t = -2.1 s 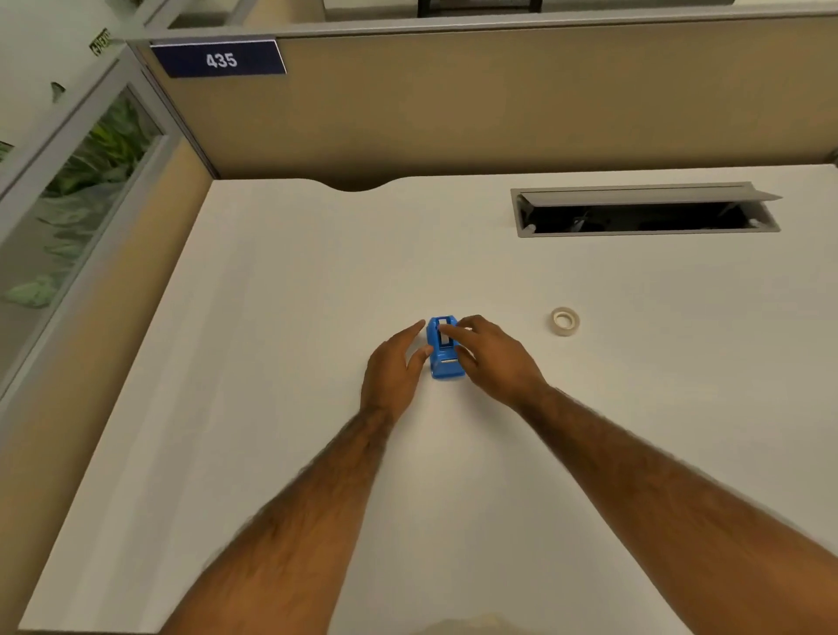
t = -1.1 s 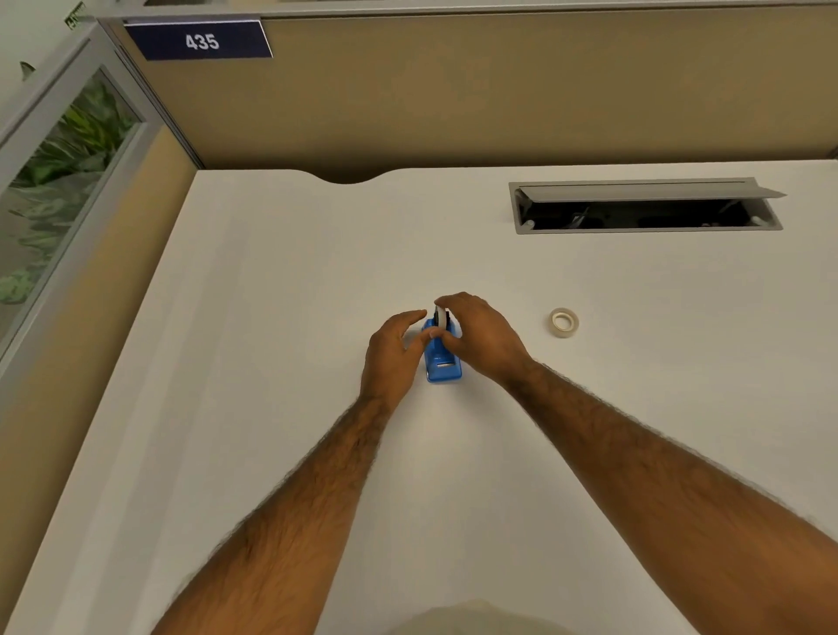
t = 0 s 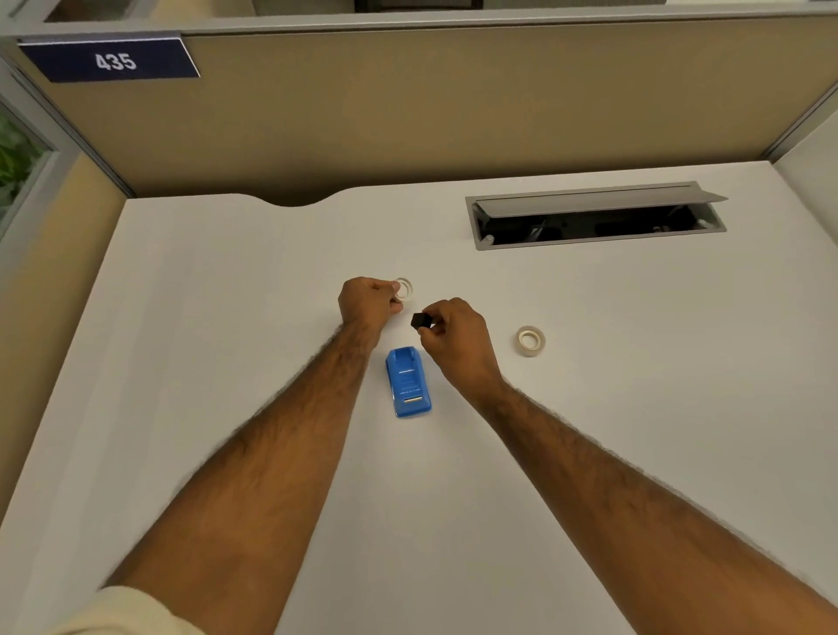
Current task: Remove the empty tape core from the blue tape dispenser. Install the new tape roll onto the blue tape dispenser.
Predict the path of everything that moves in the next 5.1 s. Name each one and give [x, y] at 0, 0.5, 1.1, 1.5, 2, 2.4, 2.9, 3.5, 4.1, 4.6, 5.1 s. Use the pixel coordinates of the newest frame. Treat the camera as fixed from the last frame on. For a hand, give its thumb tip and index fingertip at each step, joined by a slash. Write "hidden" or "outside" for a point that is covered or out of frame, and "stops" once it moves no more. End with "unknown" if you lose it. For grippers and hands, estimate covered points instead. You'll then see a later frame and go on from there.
roll of clear tape: [529, 340] [529, 340] [529, 340] [499, 339] [454, 336] [409, 342] [403, 346] [409, 357] stops
small black spindle: [420, 319] [420, 321] [393, 344] [383, 348] [390, 345] [399, 345] [401, 350] [403, 356] [402, 365] [401, 365] hidden
left hand: [397, 288]/[393, 289] [384, 288]/[385, 305] [386, 341]/[392, 343] [375, 345]/[378, 345] [380, 343]/[385, 344] [387, 345]/[392, 342] [396, 355]/[397, 344] [403, 362]/[399, 353] [385, 374]/[379, 355] [393, 376]/[382, 357] [411, 371]/[396, 346]
right hand: [426, 327]/[425, 317] [423, 326]/[423, 315] [452, 327]/[451, 312] [526, 349]/[524, 338] [444, 351]/[454, 328] [409, 364]/[403, 324] [401, 368]/[397, 329] [408, 380]/[401, 341] [408, 378]/[401, 346] [406, 380]/[399, 346] [418, 365]/[415, 344]

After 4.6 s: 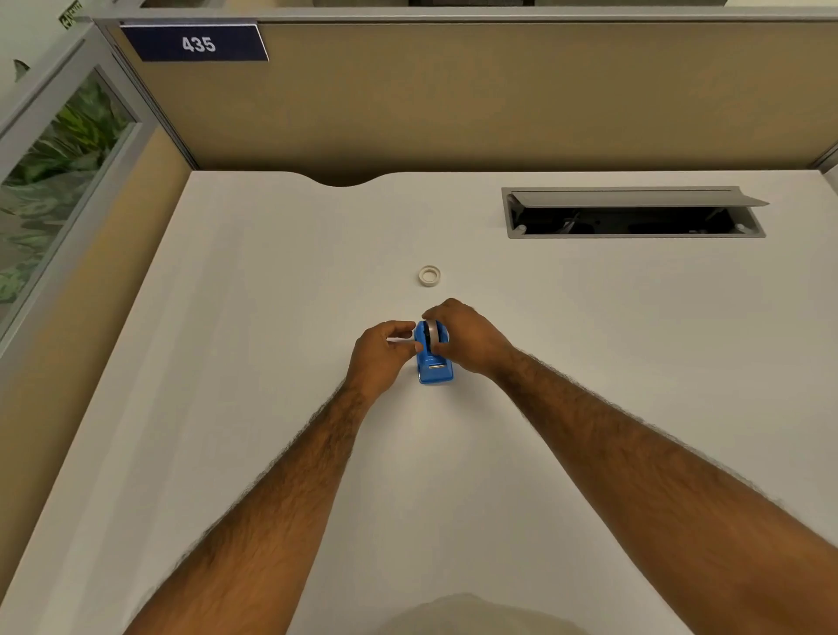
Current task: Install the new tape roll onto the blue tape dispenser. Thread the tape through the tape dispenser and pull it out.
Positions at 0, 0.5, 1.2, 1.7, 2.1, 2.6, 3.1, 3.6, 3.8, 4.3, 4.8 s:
left hand: [420, 344]/[410, 327] [437, 341]/[425, 318] stops
right hand: [432, 349]/[427, 318] [444, 336]/[442, 317] [440, 320]/[439, 323] [442, 319]/[439, 322] [443, 325]/[442, 327] [444, 323]/[441, 324] [445, 319]/[439, 321] [448, 324]/[444, 325] [445, 321]/[442, 322] [443, 324]/[444, 328] [440, 329]/[442, 329]

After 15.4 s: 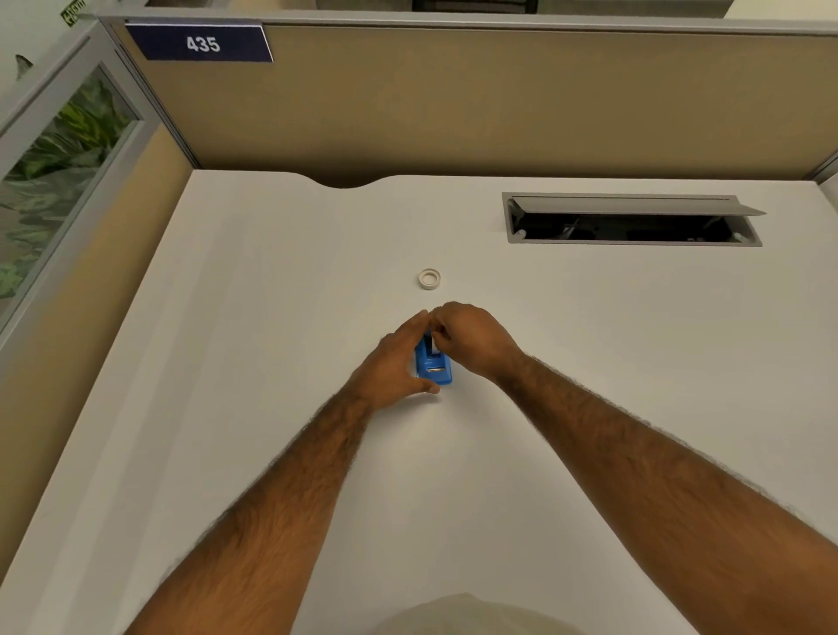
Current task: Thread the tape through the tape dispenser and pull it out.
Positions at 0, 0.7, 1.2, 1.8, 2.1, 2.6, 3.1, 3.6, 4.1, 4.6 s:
right hand: [441, 328]/[441, 335] [459, 342]/[445, 359] [435, 342]/[434, 354] [437, 342]/[432, 349] [436, 352]/[431, 355] [439, 368]/[433, 372] [443, 374]/[435, 380] [444, 378]/[436, 386] [443, 376]/[436, 384] [452, 391]/[447, 399]

